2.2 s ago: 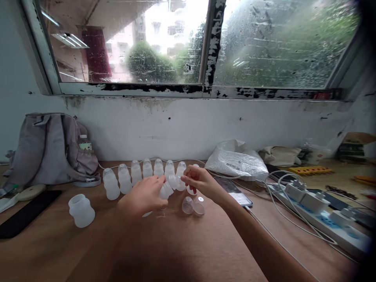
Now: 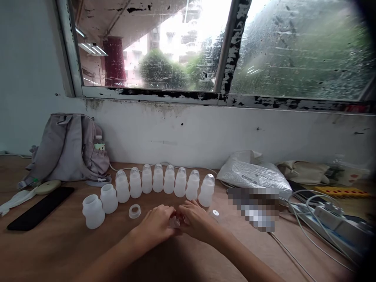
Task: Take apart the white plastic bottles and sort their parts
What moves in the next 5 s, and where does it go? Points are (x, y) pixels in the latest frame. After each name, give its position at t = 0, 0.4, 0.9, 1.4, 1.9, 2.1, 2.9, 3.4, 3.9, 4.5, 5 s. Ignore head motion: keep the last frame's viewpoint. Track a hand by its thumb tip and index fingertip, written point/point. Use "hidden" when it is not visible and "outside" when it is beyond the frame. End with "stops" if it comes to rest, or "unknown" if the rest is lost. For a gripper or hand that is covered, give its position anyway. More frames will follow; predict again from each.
white plastic bottle: (122, 187) (122, 187) (122, 187) (122, 187) (123, 188) (123, 183) (173, 225) (176, 237) (165, 254) (165, 228) (167, 220)
white screw ring: (175, 223) (155, 213) (148, 213) stops
white screw ring: (121, 178) (121, 178) (121, 178) (121, 178) (121, 178) (120, 174) (177, 209) (183, 215) (181, 223) (175, 211) (172, 206)
clear silicone nipple: (178, 220) (182, 214) (188, 213) (180, 214) stops
clear silicone nipple: hidden hidden hidden hidden hidden hidden (178, 202) (186, 206) (187, 212) (178, 204) (174, 200)
clear dome cap: (120, 175) (120, 175) (120, 175) (120, 175) (120, 174) (119, 171) (177, 203) (186, 207) (187, 213) (200, 201) (201, 220)
left hand: (181, 232)/(175, 222) (155, 217)/(159, 211) (147, 216)/(149, 210) (147, 205)/(148, 199) (126, 175)/(120, 172) (125, 171)/(120, 168) (181, 213)/(176, 196) (190, 227)/(190, 221) (174, 225)/(186, 245) (182, 223)/(179, 218) (181, 215)/(177, 210)
right hand: (182, 222)/(182, 223) (185, 216)/(180, 212) (192, 212)/(190, 211) (184, 216)/(180, 208) (209, 216)/(203, 208) (215, 219)/(207, 213) (183, 203)/(182, 201) (181, 207)/(185, 212) (196, 215)/(180, 204) (198, 201)/(197, 193) (191, 209)/(190, 205)

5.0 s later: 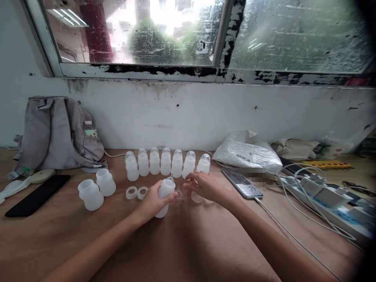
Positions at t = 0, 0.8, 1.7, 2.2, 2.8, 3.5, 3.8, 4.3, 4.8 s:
white plastic bottle: (164, 198) (169, 222) (174, 221) (143, 185) (119, 173) stops
white screw ring: (168, 186) (176, 198) (183, 196) (184, 179) (178, 202) (178, 214) (176, 209) (171, 204) (156, 195)
clear silicone nipple: (170, 180) (179, 190) (186, 187) (187, 174) (179, 196) (179, 210) (179, 204) (174, 200) (188, 189)
left hand: (177, 193)/(173, 188) (184, 219)/(185, 215) (188, 216)/(189, 208) (152, 183)/(149, 172) (124, 169)/(117, 165) (127, 171)/(121, 154) (157, 194)/(157, 177) (175, 211)/(171, 202) (157, 198)/(154, 192)
right hand: (187, 187)/(187, 184) (169, 198)/(177, 196) (187, 180)/(188, 183) (192, 168)/(189, 169) (179, 192)/(179, 194) (184, 213)/(179, 206) (182, 210)/(177, 206) (180, 205)/(175, 202) (188, 190)/(186, 187)

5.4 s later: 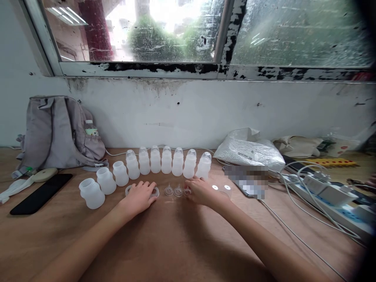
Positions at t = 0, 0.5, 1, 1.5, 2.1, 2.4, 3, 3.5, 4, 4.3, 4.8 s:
white plastic bottle: (133, 165) (133, 165) (133, 165) (135, 167) (175, 202) (178, 213) (162, 216) (163, 199) (171, 212) (169, 216) (169, 222)
white screw ring: (132, 157) (132, 157) (132, 157) (150, 172) (177, 195) (183, 195) (172, 194) (163, 181) (173, 190) (174, 193) (179, 191)
clear silicone nipple: hidden hidden hidden hidden hidden (186, 187) (176, 186) (163, 174) (174, 183) (177, 184) (182, 182)
clear dome cap: (131, 154) (131, 154) (131, 154) (133, 155) (179, 192) (186, 187) (185, 174) (202, 210) stops
left hand: (157, 196)/(156, 188) (153, 195)/(153, 186) (148, 172)/(145, 162) (139, 161)/(137, 153) (188, 214)/(178, 184) (187, 225)/(184, 218) (162, 212)/(171, 222) (164, 192)/(171, 195) (180, 212)/(181, 210) (173, 218)/(179, 216) (170, 219)/(182, 225)
right hand: (189, 192)/(186, 191) (190, 192)/(187, 184) (212, 187)/(207, 178) (199, 180)/(198, 177) (176, 201)/(178, 192) (185, 188)/(181, 187) (193, 170)/(183, 165) (204, 211)/(203, 204) (171, 188)/(181, 194) (172, 190)/(181, 195) (190, 164)/(188, 175)

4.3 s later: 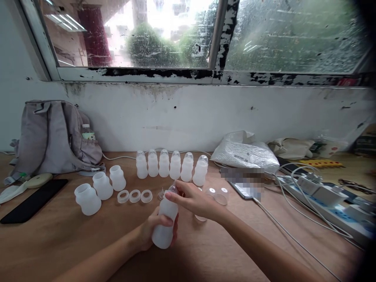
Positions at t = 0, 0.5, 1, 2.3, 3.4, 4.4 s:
white plastic bottle: (166, 221) (165, 226) (169, 223) (129, 171) stops
white screw ring: (172, 197) (176, 195) (177, 185) (160, 222) (155, 228) (157, 233)
clear silicone nipple: (174, 188) (179, 186) (180, 179) (161, 219) (155, 224) (158, 217)
left hand: (170, 222)/(176, 221) (167, 223)/(179, 230) (176, 223)/(181, 217) (131, 165)/(129, 160) (149, 231)/(153, 218) (152, 242)/(158, 232)
right hand: (168, 194)/(178, 199) (186, 167)/(185, 178) (184, 173)/(181, 177) (160, 225)/(160, 217) (161, 223)/(157, 222) (163, 212)/(158, 216)

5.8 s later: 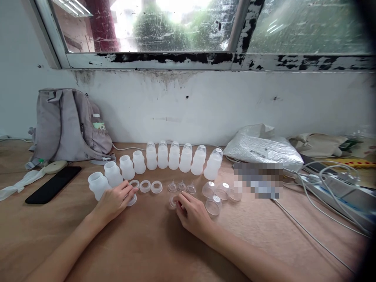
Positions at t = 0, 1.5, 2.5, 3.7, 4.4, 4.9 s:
white plastic bottle: (152, 157) (152, 159) (174, 207) (179, 224) (174, 220) (170, 216)
white screw ring: (151, 148) (151, 150) (179, 199) (180, 201) (173, 199) (169, 195)
clear silicone nipple: hidden hidden hidden (182, 199) (174, 198) (169, 195)
clear dome cap: (150, 145) (151, 147) (185, 204) (248, 175) (228, 205) (230, 216)
left hand: (135, 191)/(132, 196) (152, 155)/(151, 143) (182, 218)/(176, 197) (196, 240)/(191, 225) (192, 231)/(185, 226) (187, 225)/(181, 217)
right hand: (180, 206)/(176, 207) (181, 209)/(173, 207) (183, 224)/(189, 200) (249, 181)/(249, 169) (232, 214)/(230, 193) (225, 233)/(214, 221)

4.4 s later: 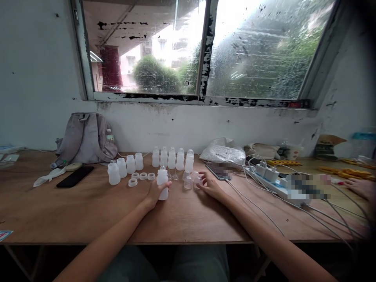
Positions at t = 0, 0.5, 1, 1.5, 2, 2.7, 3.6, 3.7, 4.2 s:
white plastic bottle: (163, 185) (161, 184) (164, 179) (160, 190) (157, 185) (154, 176) (150, 161) stops
white screw ring: (162, 173) (160, 172) (166, 174) (164, 179) (161, 172) (173, 166) (151, 194) stops
clear silicone nipple: (162, 168) (160, 167) (167, 169) (164, 168) (162, 168) (175, 163) (152, 189) stops
left hand: (171, 182)/(168, 184) (169, 180)/(167, 181) (170, 185)/(165, 179) (165, 186)/(168, 187) (162, 184)/(165, 182) (159, 175)/(158, 173) (153, 162)/(152, 155) (153, 162)/(151, 155) (152, 160)/(149, 155)
right hand: (198, 185)/(198, 174) (192, 192)/(187, 187) (175, 175)/(175, 174) (160, 169)/(163, 178) (171, 163)/(169, 168) (177, 160)/(175, 161) (152, 187)/(150, 188) (152, 187)/(150, 188) (148, 193)/(148, 188)

